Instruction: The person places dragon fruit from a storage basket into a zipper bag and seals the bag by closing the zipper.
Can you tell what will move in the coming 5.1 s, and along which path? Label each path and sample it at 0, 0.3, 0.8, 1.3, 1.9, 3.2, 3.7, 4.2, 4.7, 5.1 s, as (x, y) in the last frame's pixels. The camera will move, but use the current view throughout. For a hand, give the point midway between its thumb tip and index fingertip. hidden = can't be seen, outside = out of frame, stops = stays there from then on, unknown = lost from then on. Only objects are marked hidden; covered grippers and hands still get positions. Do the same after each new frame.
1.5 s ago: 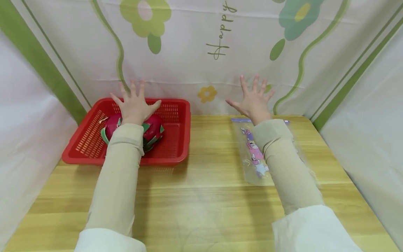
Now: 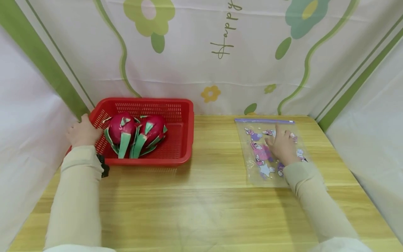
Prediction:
left hand: (90, 122) (86, 129) stops
right hand: (273, 132) (270, 139) (274, 140) (272, 141) (271, 142) (268, 147) (266, 147) (271, 145) stops

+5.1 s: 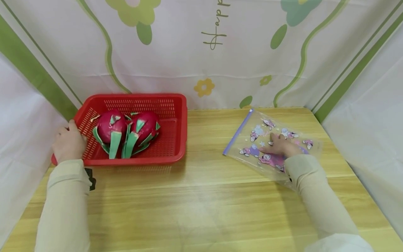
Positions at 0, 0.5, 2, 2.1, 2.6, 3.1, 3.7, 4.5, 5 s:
clear zipper bag with purple zip and cartoon print: (273, 145) (274, 143) (275, 143) (275, 143) (274, 141) (274, 141) (274, 141) (273, 137) (273, 136)
right hand: (267, 142) (265, 142) (262, 139) (261, 138) (258, 138) (247, 133) (233, 142) (238, 143) (243, 139)

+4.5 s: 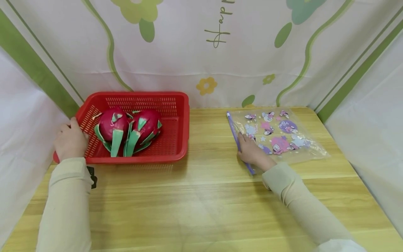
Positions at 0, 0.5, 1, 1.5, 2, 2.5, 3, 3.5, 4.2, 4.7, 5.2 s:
clear zipper bag with purple zip and cartoon print: (275, 137) (276, 136) (278, 134) (279, 129) (280, 128) (277, 128) (278, 130) (277, 129) (279, 128) (281, 128) (282, 128)
left hand: (74, 125) (74, 124) (74, 125) (73, 125) (73, 125) (74, 125) (74, 125) (75, 125) (76, 123) (114, 108) (142, 119)
right hand: (240, 142) (245, 139) (252, 132) (252, 128) (258, 123) (252, 125) (253, 127) (254, 125) (252, 124) (253, 121) (255, 122)

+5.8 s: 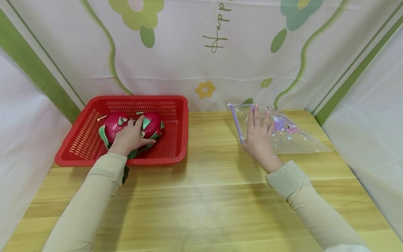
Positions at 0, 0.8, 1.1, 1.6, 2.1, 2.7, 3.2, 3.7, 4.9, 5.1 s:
clear zipper bag with purple zip and cartoon print: (276, 130) (275, 130) (276, 131) (277, 131) (277, 131) (276, 131) (276, 131) (273, 130) (266, 129) (264, 129)
red dragon fruit with green leaves: (148, 129) (150, 128) (150, 127) (148, 126) (147, 119) (149, 104) (167, 100) (190, 104) (228, 121) (228, 121)
left hand: (147, 128) (145, 127) (144, 127) (143, 125) (141, 121) (143, 106) (159, 102) (181, 102) (220, 117) (220, 117)

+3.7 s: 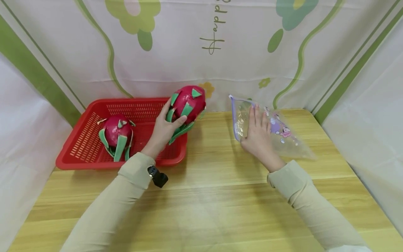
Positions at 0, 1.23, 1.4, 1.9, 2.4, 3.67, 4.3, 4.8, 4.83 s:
clear zipper bag with purple zip and cartoon print: (271, 130) (264, 129) (262, 129) (262, 129) (264, 128) (266, 128) (263, 129) stops
red dragon fruit with green leaves: (188, 105) (226, 122) (226, 122) (226, 122) (226, 120) (229, 123) stops
left hand: (179, 104) (218, 118) (218, 118) (216, 115) (215, 119) stops
right hand: (250, 123) (239, 123) (236, 126) (239, 126) (237, 127) (241, 127) (236, 126) (233, 129) (232, 129)

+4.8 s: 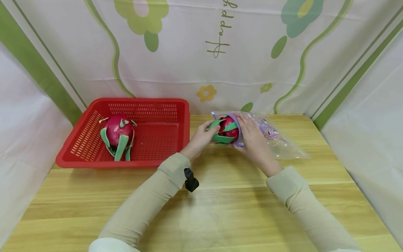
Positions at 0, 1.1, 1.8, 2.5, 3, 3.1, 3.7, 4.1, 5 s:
clear zipper bag with purple zip and cartoon print: (263, 134) (261, 141) (261, 142) (262, 142) (261, 142) (261, 142) (263, 142) stops
red dragon fruit with green leaves: (231, 129) (230, 135) (231, 134) (232, 134) (236, 137) (237, 137) (242, 136) (245, 135) (252, 134)
left hand: (219, 123) (225, 128) (215, 127) (215, 131) (215, 132) (214, 132) (214, 131) (216, 131) (223, 134)
right hand: (235, 132) (230, 138) (233, 134) (234, 129) (233, 137) (235, 141) (238, 143) (237, 142) (237, 140)

